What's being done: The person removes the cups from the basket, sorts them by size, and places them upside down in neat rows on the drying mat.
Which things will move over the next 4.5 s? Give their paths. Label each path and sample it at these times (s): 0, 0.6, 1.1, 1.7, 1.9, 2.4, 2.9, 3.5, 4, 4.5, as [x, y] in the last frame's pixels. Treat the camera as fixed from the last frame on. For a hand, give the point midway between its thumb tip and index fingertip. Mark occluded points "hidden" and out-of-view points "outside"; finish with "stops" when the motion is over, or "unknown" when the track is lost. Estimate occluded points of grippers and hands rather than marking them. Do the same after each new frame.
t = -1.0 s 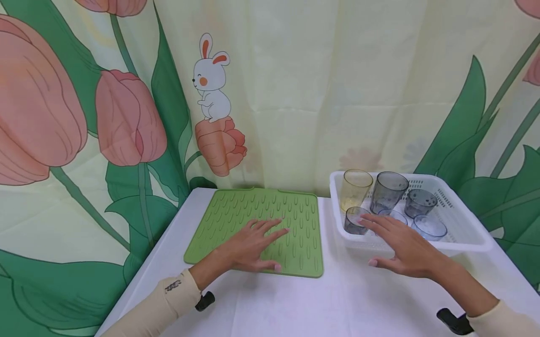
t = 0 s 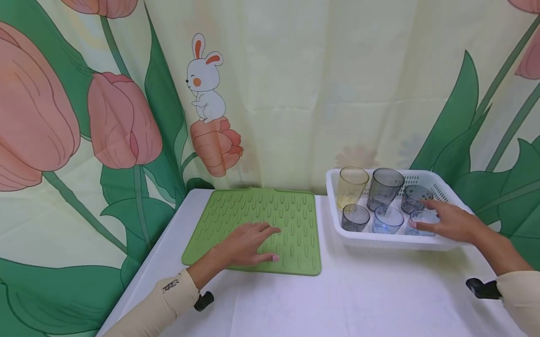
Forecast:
small clear blue cup: [421, 224] [422, 224] [424, 209] [391, 208] [370, 215] [337, 231] [321, 239] [318, 239] [317, 239] [311, 235]
left hand: [282, 246] [283, 245] [288, 240] [298, 235] [303, 235] [318, 236] [326, 245] [321, 243] [319, 240] [311, 237]
right hand: [422, 214] [428, 224] [428, 210] [398, 208] [378, 214] [346, 229] [330, 239] [334, 238] [316, 250] [322, 245]

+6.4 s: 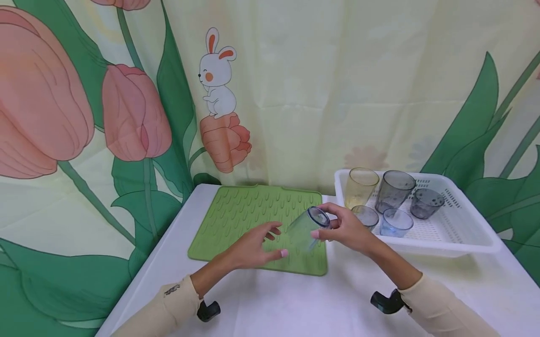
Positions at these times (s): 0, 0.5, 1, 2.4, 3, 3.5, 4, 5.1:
small clear blue cup: [308, 228] [299, 218] [292, 210] [250, 189] [234, 188] stops
left hand: [288, 239] [255, 240] [235, 242] [230, 249] stops
right hand: [316, 225] [305, 212] [296, 203] [250, 185] [235, 184] [233, 183] [231, 181] [244, 174]

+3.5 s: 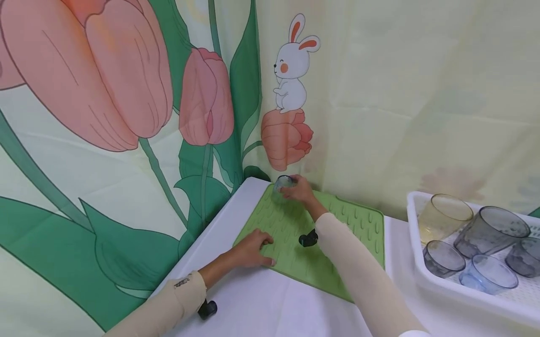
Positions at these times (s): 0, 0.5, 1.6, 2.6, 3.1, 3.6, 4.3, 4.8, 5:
left hand: [277, 254] [277, 254] [277, 255] [300, 243] [328, 229] [351, 234] [369, 239] [377, 241] [380, 240]
right hand: [287, 183] [285, 181] [303, 177] [351, 193] [372, 215] [398, 241] [455, 248] [492, 251] [495, 258]

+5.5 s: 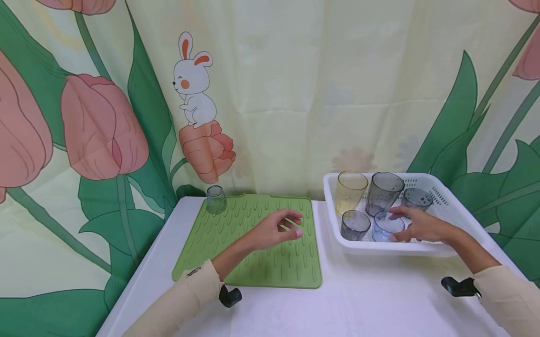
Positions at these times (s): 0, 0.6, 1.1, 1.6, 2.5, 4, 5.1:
small clear blue cup: [388, 227] [390, 220] [382, 208] [342, 230] [325, 244] [323, 236] [308, 245]
left hand: [306, 226] [317, 223] [318, 214] [330, 228] [331, 241] [311, 233] [305, 252]
right hand: [392, 226] [395, 220] [389, 208] [348, 229] [334, 243] [338, 241] [323, 236]

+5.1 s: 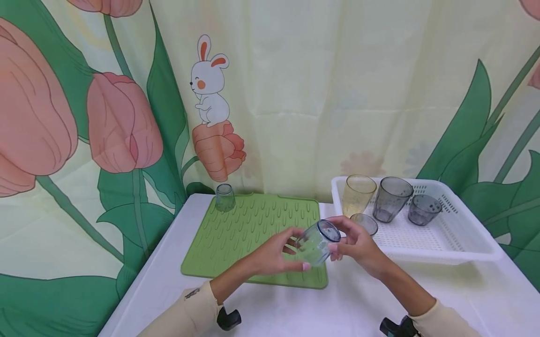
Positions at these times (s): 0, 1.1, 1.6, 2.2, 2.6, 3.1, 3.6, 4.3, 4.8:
small clear blue cup: [317, 242] [301, 239] [284, 226] [256, 202] [251, 194] [249, 196] stops
left hand: [313, 251] [248, 260] [237, 265] stops
right hand: [331, 236] [310, 233] [291, 219] [259, 196] [253, 189] stops

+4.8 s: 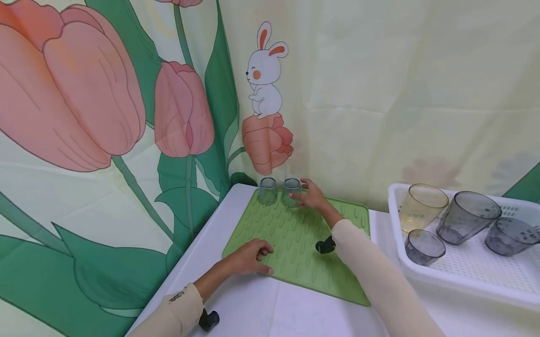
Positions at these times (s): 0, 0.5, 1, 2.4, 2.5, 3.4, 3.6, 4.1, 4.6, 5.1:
small smoky gray cup: [424, 247] [424, 247] [424, 247] [424, 247] [424, 247] [426, 247] [430, 245] [446, 232] [418, 247] [402, 256]
left hand: [275, 264] [277, 264] [281, 263] [344, 239] [349, 237] [373, 237] [375, 237] [374, 229] [393, 245] [398, 257]
right hand: [298, 187] [305, 199] [308, 217] [421, 235] [425, 231] [429, 249] [432, 245] [452, 231] [422, 248] [404, 260]

